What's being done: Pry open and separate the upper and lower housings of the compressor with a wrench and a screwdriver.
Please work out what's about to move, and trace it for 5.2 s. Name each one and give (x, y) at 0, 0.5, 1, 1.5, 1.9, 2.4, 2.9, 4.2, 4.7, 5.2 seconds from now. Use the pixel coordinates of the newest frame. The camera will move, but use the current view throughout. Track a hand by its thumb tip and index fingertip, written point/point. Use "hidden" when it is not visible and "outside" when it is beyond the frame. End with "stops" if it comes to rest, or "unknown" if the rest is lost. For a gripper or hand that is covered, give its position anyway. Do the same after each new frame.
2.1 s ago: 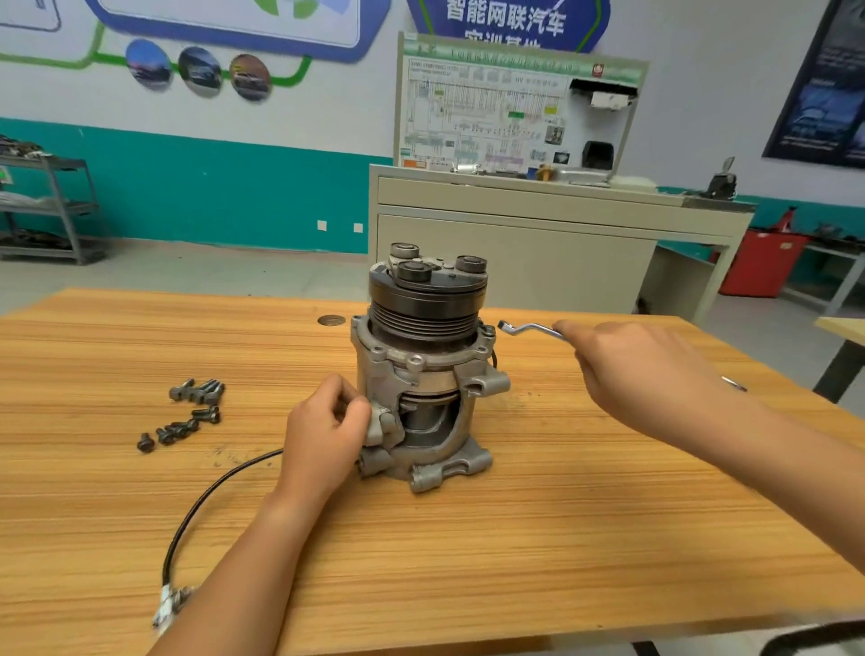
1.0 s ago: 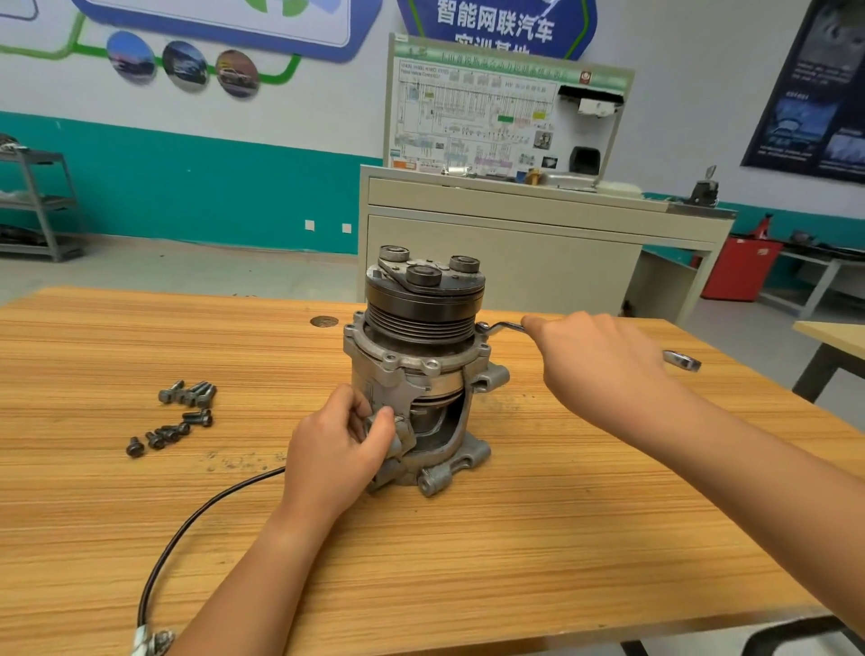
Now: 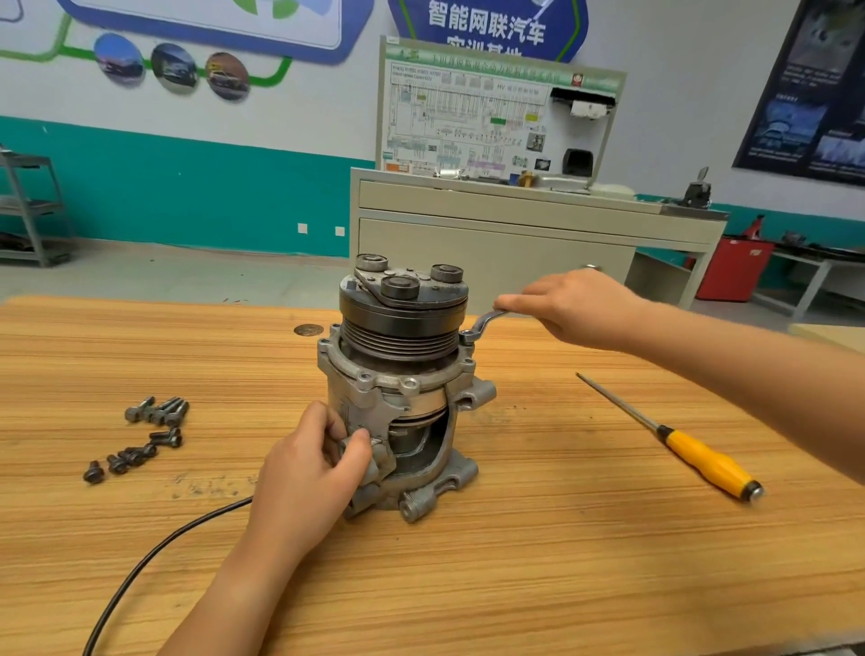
metal compressor with pulley and cable: (399, 387) (400, 387) (421, 387) (457, 397) (469, 394) (471, 393) (472, 394) (457, 407) (449, 406) (445, 400)
silver ring wrench: (497, 314) (500, 396) (506, 378) (589, 397) (569, 400) (572, 409) (583, 389) (559, 376) (571, 379) (550, 370)
small steel bolt: (466, 338) (466, 343) hidden hidden hidden hidden hidden hidden (512, 361) (504, 355)
left hand: (363, 428)/(343, 445) (364, 434)/(339, 404) (388, 442)/(345, 376) (329, 314)/(348, 314) (463, 389)/(458, 384) (452, 393)/(457, 380) (423, 356)/(407, 329) (438, 388)/(380, 298) (449, 399)/(397, 317) (470, 407)/(367, 307)
right hand: (532, 301)/(488, 290) (451, 328)/(435, 322) (450, 317)/(454, 333) (540, 388)/(543, 404) (535, 396)/(535, 415) (533, 406)/(532, 400) (544, 365)/(549, 385) (509, 369)/(520, 388) (505, 364)/(517, 372) (501, 353)/(505, 361)

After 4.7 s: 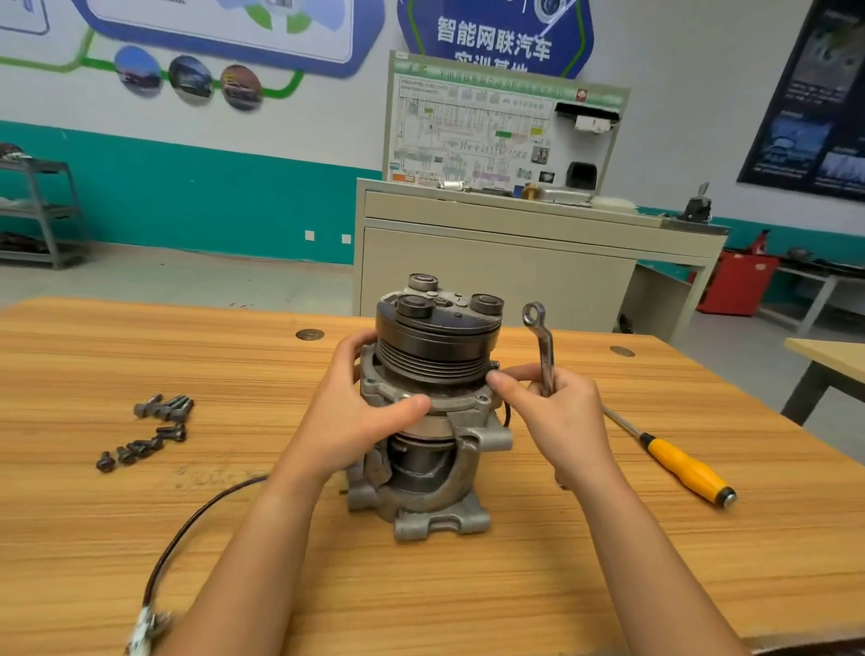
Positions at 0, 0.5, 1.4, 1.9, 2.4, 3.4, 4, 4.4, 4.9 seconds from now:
metal compressor with pulley and cable: (430, 406) (427, 400) (409, 392) stops
silver ring wrench: (547, 384) (530, 376) (526, 366) (516, 368) (517, 365) (519, 368) (527, 374) (520, 375) (520, 370)
small steel bolt: (493, 367) (488, 360) (468, 356) stops
left hand: (432, 400)/(387, 323) (451, 407)/(359, 314) (411, 396)/(326, 293) (414, 391)/(330, 293) (410, 393)/(342, 294) (410, 395)/(341, 293) (407, 393)/(362, 323) stops
right hand: (486, 369)/(498, 376) (485, 358)/(488, 366) (466, 360)/(468, 349) (461, 366)/(475, 364) (463, 363)/(476, 371) (465, 362)/(484, 373) (470, 362)/(484, 375) (476, 359)/(471, 373) (481, 360)/(473, 371)

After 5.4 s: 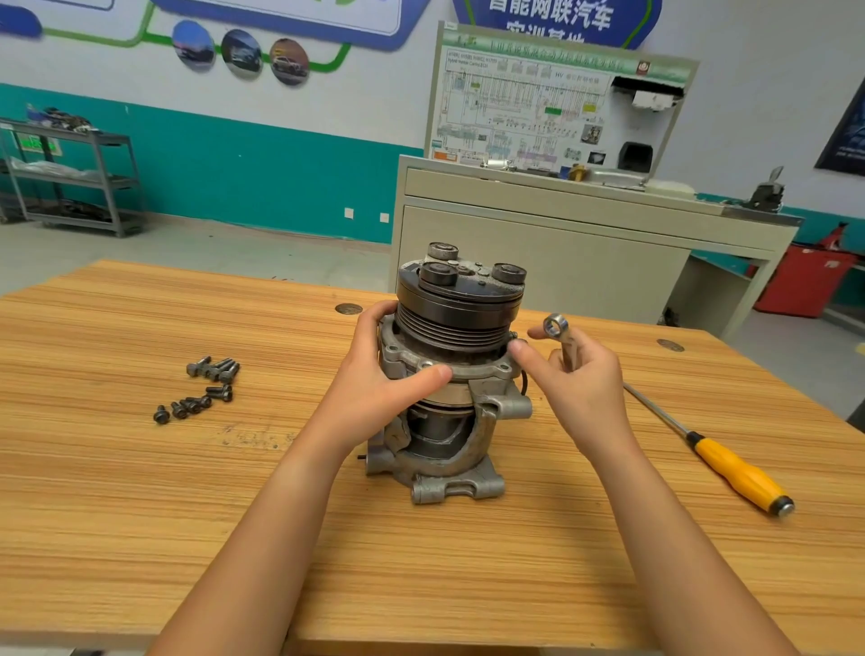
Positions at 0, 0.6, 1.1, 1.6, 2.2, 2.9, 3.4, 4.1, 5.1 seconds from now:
left hand: (446, 369)/(408, 302) (447, 369)/(408, 300) (447, 369)/(408, 300) (446, 370)/(409, 303) (459, 370)/(380, 273) (452, 369)/(368, 274) (451, 367)/(378, 273) (452, 368)/(389, 277) (449, 363)/(391, 280)
right hand: (515, 339)/(520, 343) (522, 338)/(516, 342) (517, 335)/(516, 322) (504, 339)/(522, 347) (513, 341)/(518, 363) (506, 341)/(519, 343) (519, 340)/(515, 344) (514, 335)/(516, 335) (518, 340)/(521, 324)

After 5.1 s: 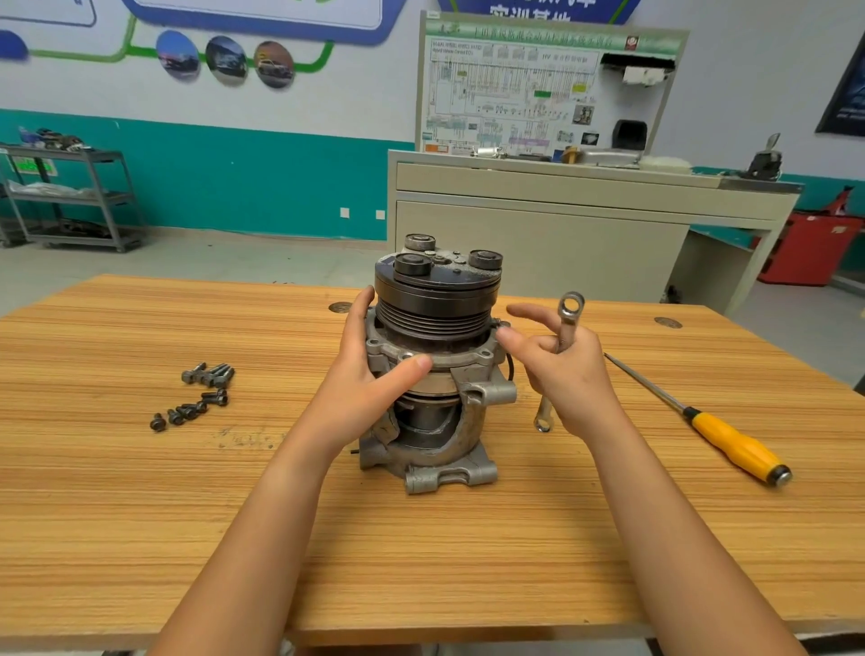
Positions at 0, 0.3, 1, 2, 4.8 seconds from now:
silver ring wrench: (562, 349) (555, 347) (544, 339) (554, 349) (637, 487)
right hand: (500, 326)/(503, 310) (507, 322)/(498, 323) (489, 325)/(503, 320) (506, 323)/(495, 315) (466, 374)/(493, 315)

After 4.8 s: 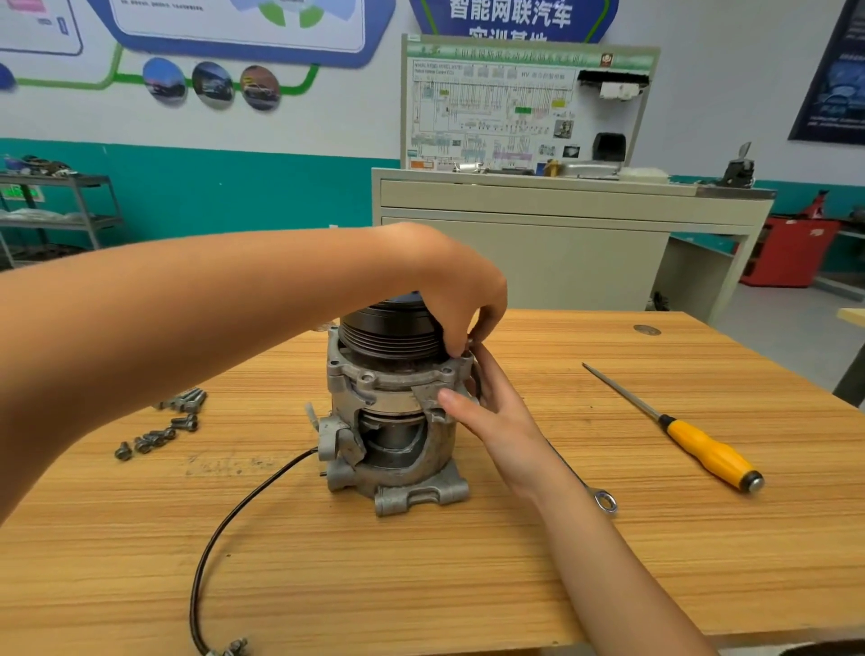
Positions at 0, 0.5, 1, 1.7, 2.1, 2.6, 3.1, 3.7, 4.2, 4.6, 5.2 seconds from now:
right hand: (428, 392)/(459, 331) (431, 394)/(460, 328) (430, 394)/(459, 329) (431, 396)/(460, 331) (431, 397)/(460, 332) (431, 397)/(458, 332) (437, 372)/(452, 309) (449, 358)/(459, 318) (461, 361)/(464, 320) (455, 366)/(462, 325) (455, 413)/(477, 372)

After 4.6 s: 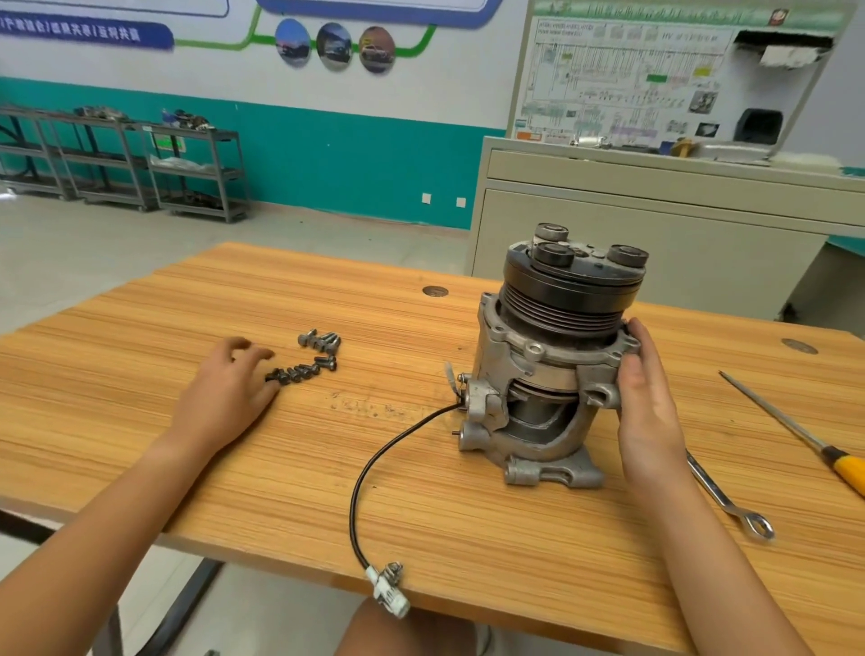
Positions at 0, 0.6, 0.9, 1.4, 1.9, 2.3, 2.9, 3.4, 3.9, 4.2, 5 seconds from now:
metal compressor with pulley and cable: (554, 357) (552, 358) (549, 358) (539, 359) (533, 353) (530, 353) (539, 352) stops
yellow-handled screwdriver: (841, 461) (841, 461) (841, 461) (841, 461) (841, 461) (843, 463) (774, 573) (771, 563) (759, 525) (750, 532) (765, 514)
left hand: (274, 382)/(268, 355) (522, 341)/(481, 282) (506, 327)/(481, 280) (494, 308)/(498, 290) (513, 326)/(493, 299) (514, 329)/(476, 290) (505, 414)/(486, 386) stops
right hand: (627, 352)/(630, 310) (619, 400)/(636, 361) (622, 400)/(624, 362) (606, 373)/(610, 352) (613, 355)/(589, 353) (833, 470)/(856, 467) (742, 589)/(749, 588) (757, 569)/(743, 511) (738, 521)/(716, 471) (728, 527)/(719, 489) (754, 525)/(716, 467)

